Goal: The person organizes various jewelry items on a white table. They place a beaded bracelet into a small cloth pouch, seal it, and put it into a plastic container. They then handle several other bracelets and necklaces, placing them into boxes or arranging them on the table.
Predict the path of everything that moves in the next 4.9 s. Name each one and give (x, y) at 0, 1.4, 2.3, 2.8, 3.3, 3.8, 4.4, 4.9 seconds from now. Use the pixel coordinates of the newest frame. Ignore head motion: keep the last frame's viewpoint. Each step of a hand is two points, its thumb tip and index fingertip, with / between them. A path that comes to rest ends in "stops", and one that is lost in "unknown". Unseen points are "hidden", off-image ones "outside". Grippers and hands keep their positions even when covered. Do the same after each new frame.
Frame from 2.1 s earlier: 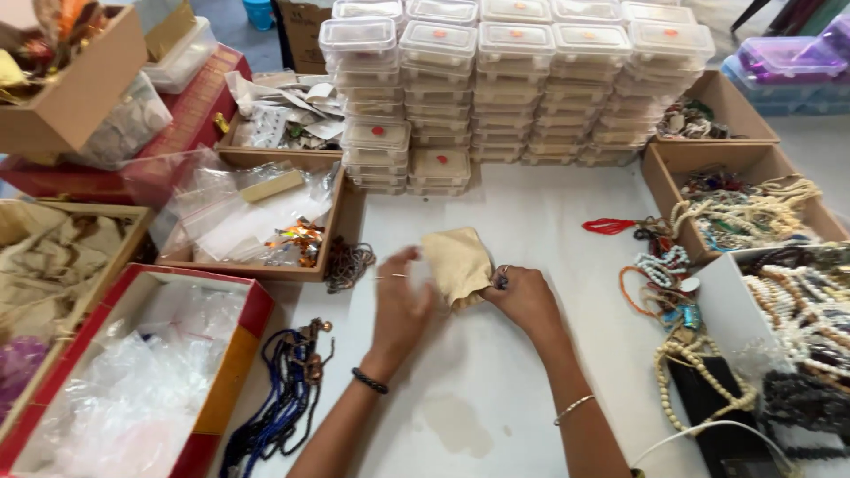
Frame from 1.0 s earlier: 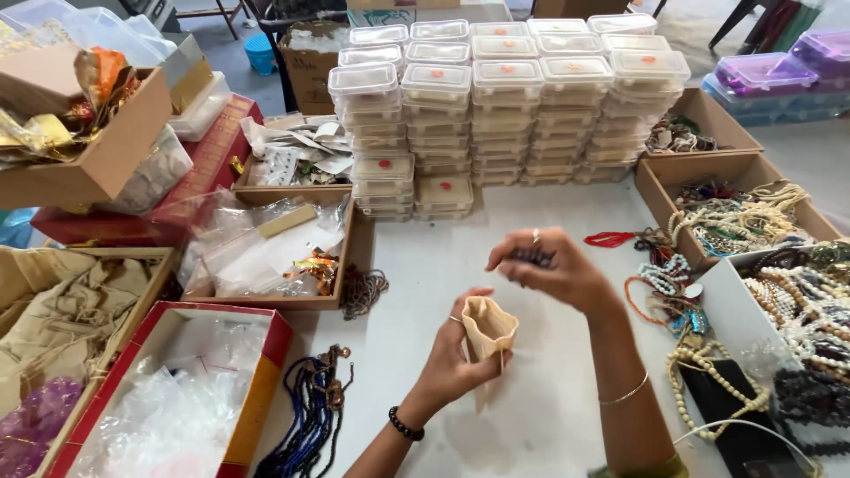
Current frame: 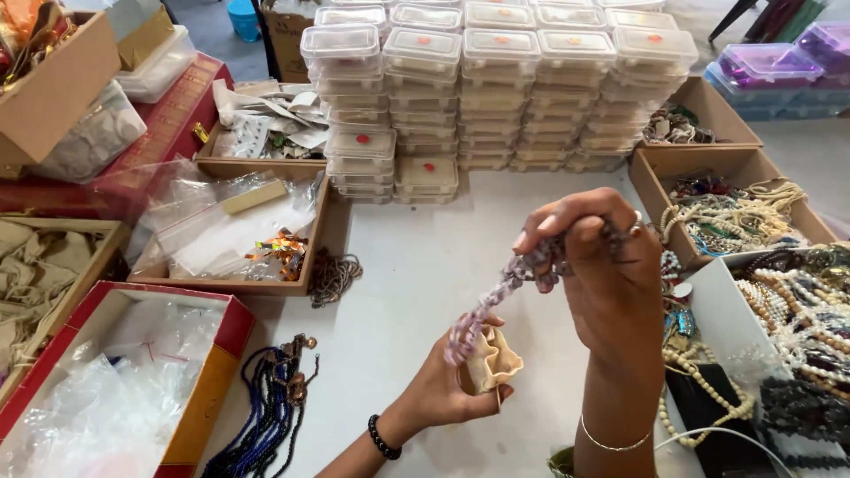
cream cloth drawstring pouch: (489, 361) (490, 377) (462, 345) (410, 350) (389, 353) (450, 293) (487, 300) (472, 316)
purple stone chip bead strand: (511, 279) (525, 267) (540, 256) (557, 268) (586, 315) (523, 356) (531, 349) (561, 307)
left hand: (507, 395)/(500, 327) (499, 410)/(487, 308) (472, 359)/(472, 300) (460, 379)/(480, 365) (448, 336)/(432, 342) (444, 260)/(434, 257) (485, 352)/(460, 239) (484, 355)/(469, 280)
right hand: (592, 225)/(553, 228) (591, 225)/(556, 223) (617, 212)/(589, 204) (584, 217)/(570, 204) (575, 237)/(566, 224) (502, 319)/(480, 294) (509, 306)/(500, 295) (561, 274)/(551, 243)

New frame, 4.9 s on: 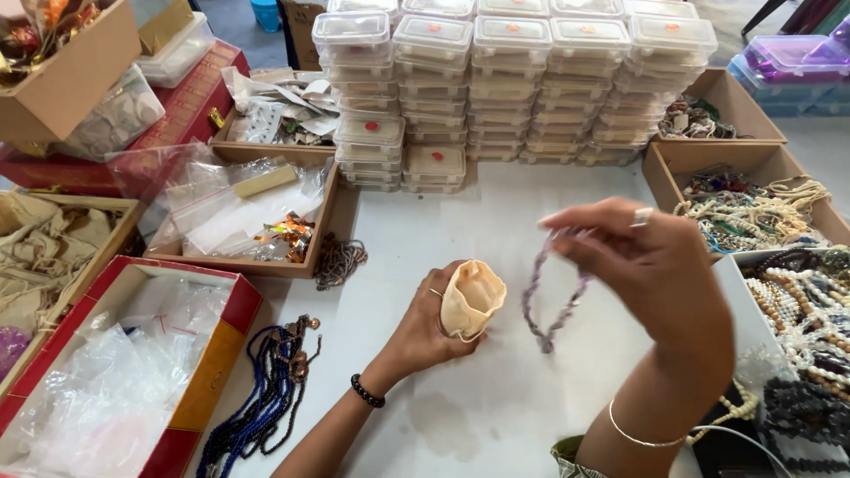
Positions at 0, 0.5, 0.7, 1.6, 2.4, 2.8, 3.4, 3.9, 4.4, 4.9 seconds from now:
cream cloth drawstring pouch: (471, 300) (491, 326) (495, 337) (478, 336) (474, 359) (462, 283) (479, 318) (460, 311) (459, 290) (463, 294)
purple stone chip bead strand: (555, 289) (596, 235) (612, 245) (511, 270) hidden hidden hidden hidden hidden hidden
left hand: (481, 338)/(470, 265) (478, 369)/(484, 290) (480, 377)/(489, 302) (494, 369)/(482, 296) (474, 379)/(501, 318) (437, 271)/(458, 274) (460, 305)/(451, 317) (428, 332)/(435, 327) (472, 321)/(473, 305) (472, 330)/(476, 323)
right hand: (556, 256)/(548, 226) (688, 300)/(664, 207) (675, 301)/(648, 208) (536, 297)/(527, 234) (512, 364)/(473, 312) (485, 280)/(481, 275) (509, 307)/(511, 307) (511, 326)/(503, 320) (486, 326)/(478, 309) (488, 322)/(478, 306)

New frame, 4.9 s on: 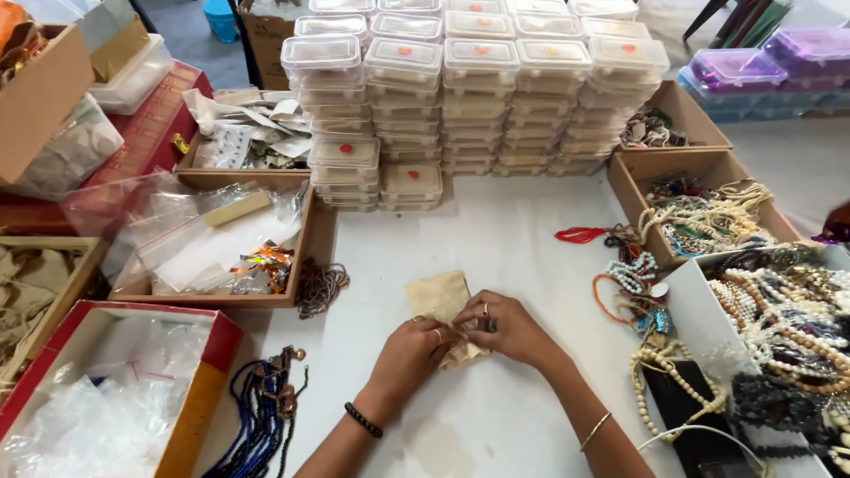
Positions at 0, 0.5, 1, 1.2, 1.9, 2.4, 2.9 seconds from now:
cream cloth drawstring pouch: (442, 308) (438, 305) (436, 298) (438, 297) (439, 293) (462, 296) (459, 318)
left hand: (454, 345)/(457, 338) (443, 351)/(451, 343) (450, 349)/(449, 341) (446, 329)/(440, 320) (440, 332)/(440, 316) (447, 318)/(454, 297) (443, 316)/(439, 310)
right hand: (469, 335)/(459, 320) (463, 338)/(455, 326) (465, 341)/(450, 323) (459, 320)/(453, 305) (472, 326)/(472, 316) (487, 293)/(487, 288) (479, 282)/(476, 288)

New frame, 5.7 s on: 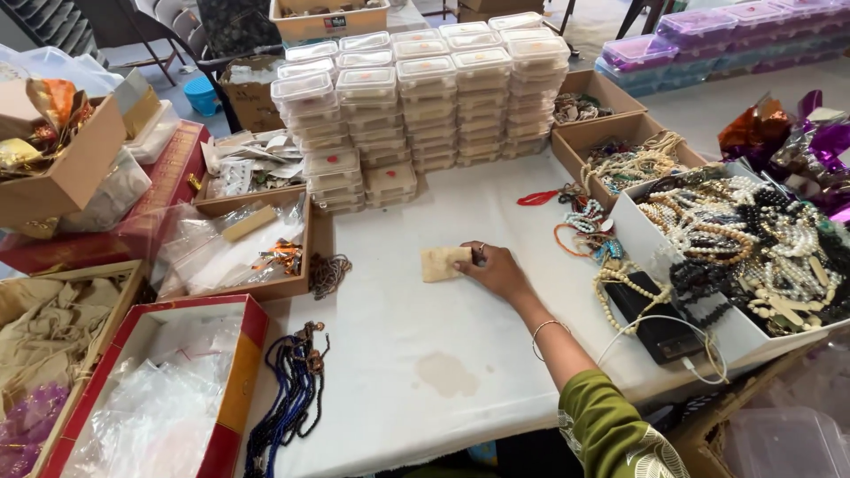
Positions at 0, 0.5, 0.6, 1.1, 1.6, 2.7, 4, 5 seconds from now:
cream cloth drawstring pouch: (445, 263) (441, 262) (444, 260) (449, 261) (473, 220) (458, 279) (449, 266) hidden
small clear plastic lidded container: hidden hidden hidden (373, 309) (466, 249) (446, 277) (446, 262) (393, 171)
right hand: (455, 266)/(461, 252) (453, 265)/(459, 251) (452, 265)/(459, 251) (461, 262)/(463, 249) (487, 222)/(486, 215) (463, 259)/(464, 254) (476, 281)/(465, 259) (417, 189)/(411, 170)

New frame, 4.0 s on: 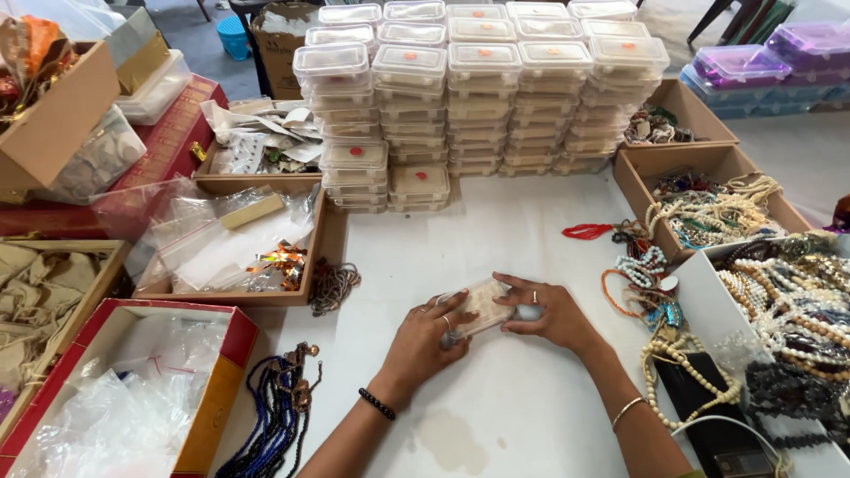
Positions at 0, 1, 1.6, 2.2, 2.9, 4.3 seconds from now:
small clear plastic lidded container: (478, 309) (427, 182) (426, 165) stops
beige bead necklace: hidden hidden hidden outside (827, 196) (473, 299)
left hand: (466, 343)/(472, 316) (459, 336)/(461, 297) (454, 334)/(458, 309) (456, 336)/(460, 308) (466, 325)/(469, 299) (428, 276)/(476, 282)
right hand: (507, 331)/(498, 301) (453, 203)/(449, 181) (786, 203)/(803, 207) outside/(843, 218) outside (493, 295)/(473, 272)

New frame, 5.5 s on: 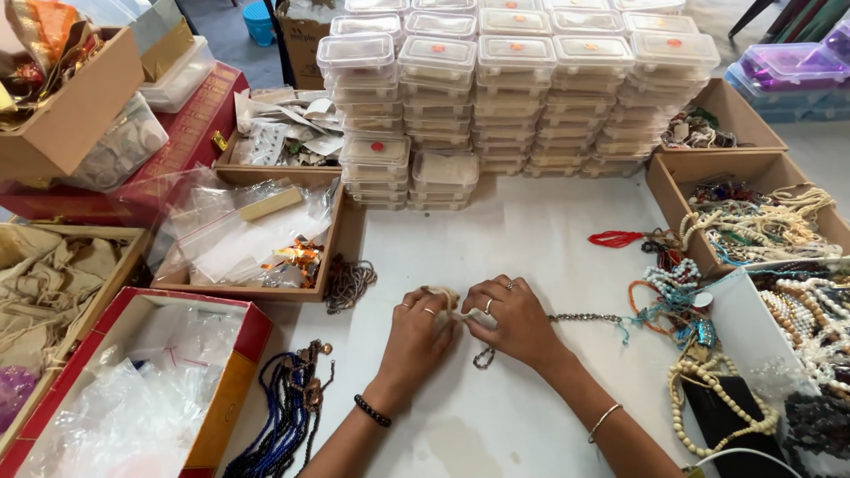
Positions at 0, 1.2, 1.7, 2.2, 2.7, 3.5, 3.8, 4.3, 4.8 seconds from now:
beige bead necklace: (445, 303) (454, 316) (452, 292) (402, 258) (355, 226) stops
gray metallic bead necklace: (552, 319) (552, 319) (552, 319) (552, 319) (499, 323) (468, 317) (470, 335) (444, 294) (419, 299)
thin turquoise bead strand: (640, 320) (640, 320) (640, 320) (640, 320) (640, 320) (640, 320) (640, 320) (520, 296) (594, 280)
left hand: (455, 325)/(453, 305) (447, 324)/(439, 291) (435, 309)/(421, 287) (428, 314)/(426, 304) (480, 379)/(467, 346) (410, 298)/(420, 279) (469, 344)/(470, 298) (382, 278)/(392, 294) (342, 271)/(362, 288)
right hand: (470, 321)/(473, 312) (459, 318)/(453, 293) (443, 292)/(429, 275) (351, 225)/(340, 223) (424, 243)/(413, 236) (496, 318)/(492, 322) (493, 338)/(485, 319) (537, 329)/(532, 297) (608, 270)/(611, 271)

